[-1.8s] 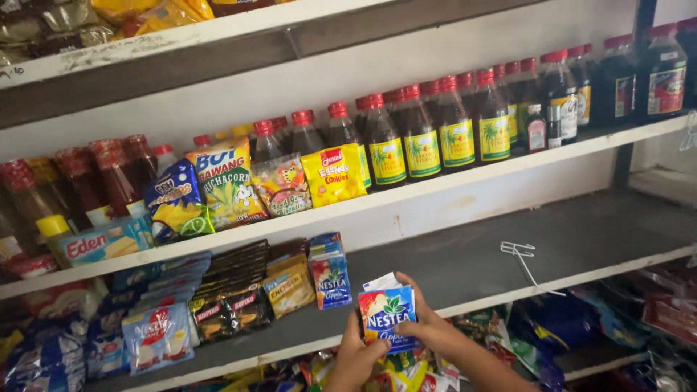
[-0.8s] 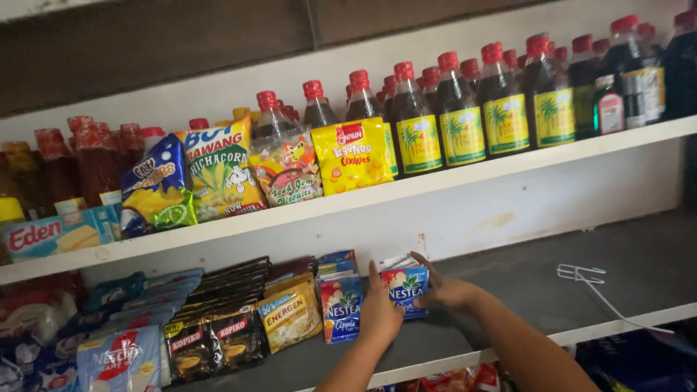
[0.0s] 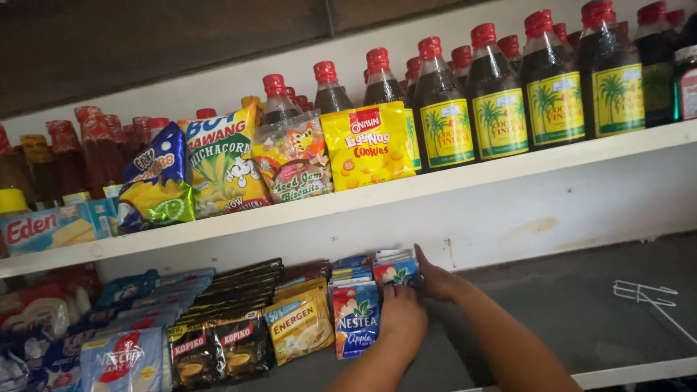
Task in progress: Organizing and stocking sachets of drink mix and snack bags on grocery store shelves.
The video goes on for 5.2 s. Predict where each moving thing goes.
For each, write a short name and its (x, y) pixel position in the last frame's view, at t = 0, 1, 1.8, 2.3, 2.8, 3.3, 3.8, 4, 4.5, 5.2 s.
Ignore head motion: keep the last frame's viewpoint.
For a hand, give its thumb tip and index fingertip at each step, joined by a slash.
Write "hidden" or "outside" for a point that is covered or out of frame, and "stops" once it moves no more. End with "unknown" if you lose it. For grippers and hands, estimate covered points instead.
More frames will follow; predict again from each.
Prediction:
left hand: (416, 315)/(411, 304) (417, 319)/(410, 319) (468, 350)/(472, 340) outside outside outside outside outside outside outside
right hand: (409, 293)/(419, 241) (406, 280)/(423, 284) (522, 390)/(517, 378) outside outside outside outside outside outside outside

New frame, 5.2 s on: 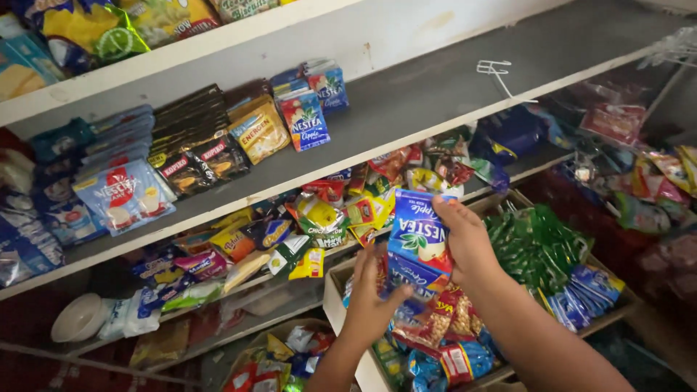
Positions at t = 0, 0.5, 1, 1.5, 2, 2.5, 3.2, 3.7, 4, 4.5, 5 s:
strip of Nestea Apple sachets: (419, 245) (410, 253) (470, 214) (501, 178) (478, 227) (500, 241) (500, 220) (528, 201) (507, 205) (505, 187) (515, 180)
left hand: (410, 283)/(385, 249) (379, 244)/(387, 244) (439, 203)/(442, 204) (448, 256)/(433, 240) (420, 230)/(414, 227) (499, 222)/(492, 212) (480, 252)/(471, 244) (482, 242)/(478, 238) (476, 196)/(456, 200) (457, 202)/(436, 195) (462, 218)/(449, 215)
right hand: (439, 198)/(428, 204) (453, 204)/(446, 197) (475, 220)/(464, 198) (536, 130)/(523, 128) (554, 201)/(564, 185) (498, 253)/(475, 237) (498, 171)/(510, 173) (535, 128)/(555, 128) (502, 168)/(507, 169) (504, 159)/(516, 147) (508, 140)/(526, 123)

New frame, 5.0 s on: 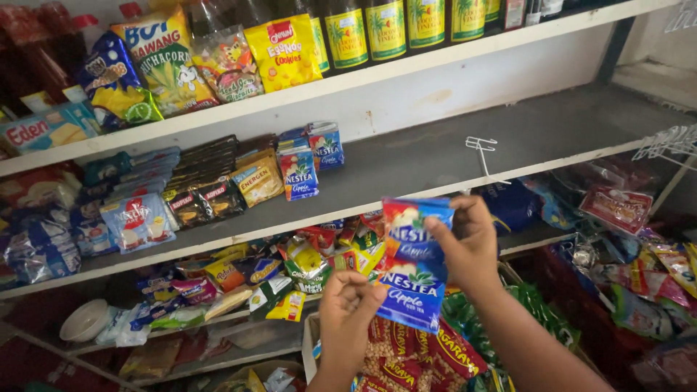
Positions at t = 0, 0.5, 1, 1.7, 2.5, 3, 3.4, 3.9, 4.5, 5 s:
strip of Nestea Apple sachets: (415, 262) (402, 254) (396, 252) (374, 239) (396, 237) (377, 237) (359, 217) (339, 184) (333, 167) (332, 169)
left hand: (379, 289)/(372, 283) (388, 264)/(372, 235) (386, 252)/(374, 230) (363, 243)/(361, 229) (358, 280)/(367, 277) (328, 240)/(366, 235) (358, 232)/(354, 213) (340, 193)/(314, 163) (330, 192)/(324, 163) (330, 190)/(323, 164)
right hand: (430, 221)/(448, 208) (414, 236)/(427, 223) (427, 226)/(421, 221) (384, 249)/(394, 205) (428, 190)/(415, 191) (399, 210)/(393, 202) (379, 207)/(381, 181) (353, 183)/(353, 169) (346, 167)/(356, 147) (343, 162)/(358, 161)

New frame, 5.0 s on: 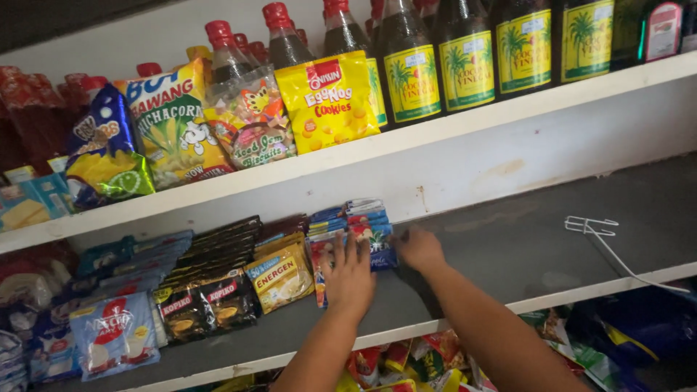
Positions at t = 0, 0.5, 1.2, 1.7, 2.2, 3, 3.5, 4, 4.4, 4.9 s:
strip of Nestea Apple sachets: (376, 245) (393, 235) stops
left hand: (373, 274)/(363, 239) (385, 267)/(380, 253) outside outside outside outside outside outside outside outside/(401, 375)
right hand: (389, 235)/(409, 234) (406, 238)/(406, 231) outside outside outside outside outside outside/(580, 386) outside outside

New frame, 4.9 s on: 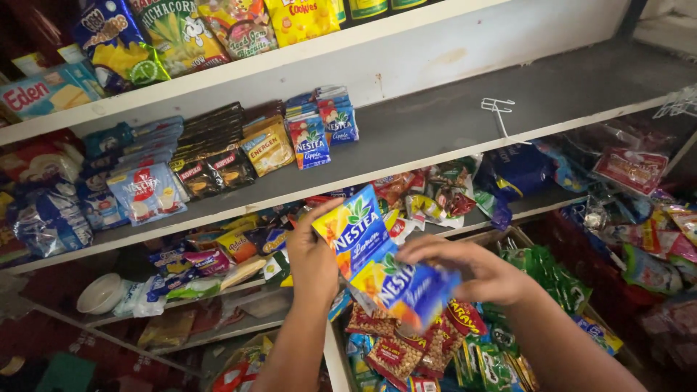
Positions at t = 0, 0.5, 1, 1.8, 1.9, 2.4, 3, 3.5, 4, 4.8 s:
strip of Nestea Lemon sachets: (376, 256) (412, 286) (411, 270) (419, 298) (416, 292) (438, 234) (412, 249) (428, 219) (402, 229) (356, 169)
left hand: (341, 223)/(339, 203) (376, 265)/(390, 247) (347, 257)/(383, 258) (400, 268)/(389, 245) (400, 258)/(381, 237) (409, 289)/(406, 290) (378, 230)/(388, 222) (398, 292)/(397, 270) (364, 238)/(376, 210) (348, 179)/(328, 152)
right hand: (441, 291)/(406, 259) (428, 215)/(398, 243) (428, 308)/(425, 309) (434, 306)/(425, 259) (422, 284)/(416, 263) (464, 202)/(453, 190) (426, 223)/(426, 194) (448, 196)/(441, 180) (419, 221)/(425, 197) (371, 181)/(377, 148)

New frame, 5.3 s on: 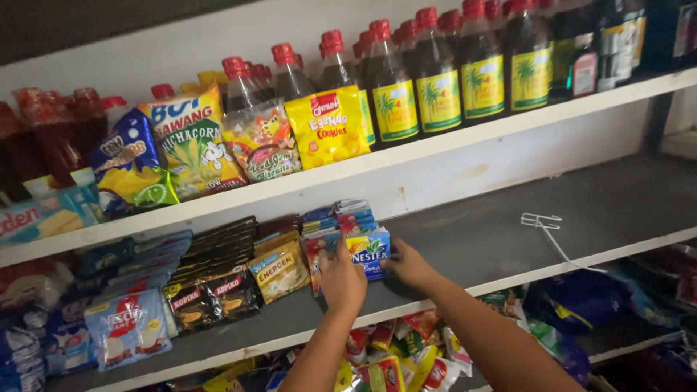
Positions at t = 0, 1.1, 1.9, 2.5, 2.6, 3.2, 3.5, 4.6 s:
left hand: (360, 268)/(340, 235) (371, 277)/(347, 241) (497, 365)/(497, 345) outside outside outside outside outside
right hand: (382, 263)/(384, 238) (378, 253)/(395, 234) (523, 366)/(515, 347) outside outside outside outside outside/(436, 385)

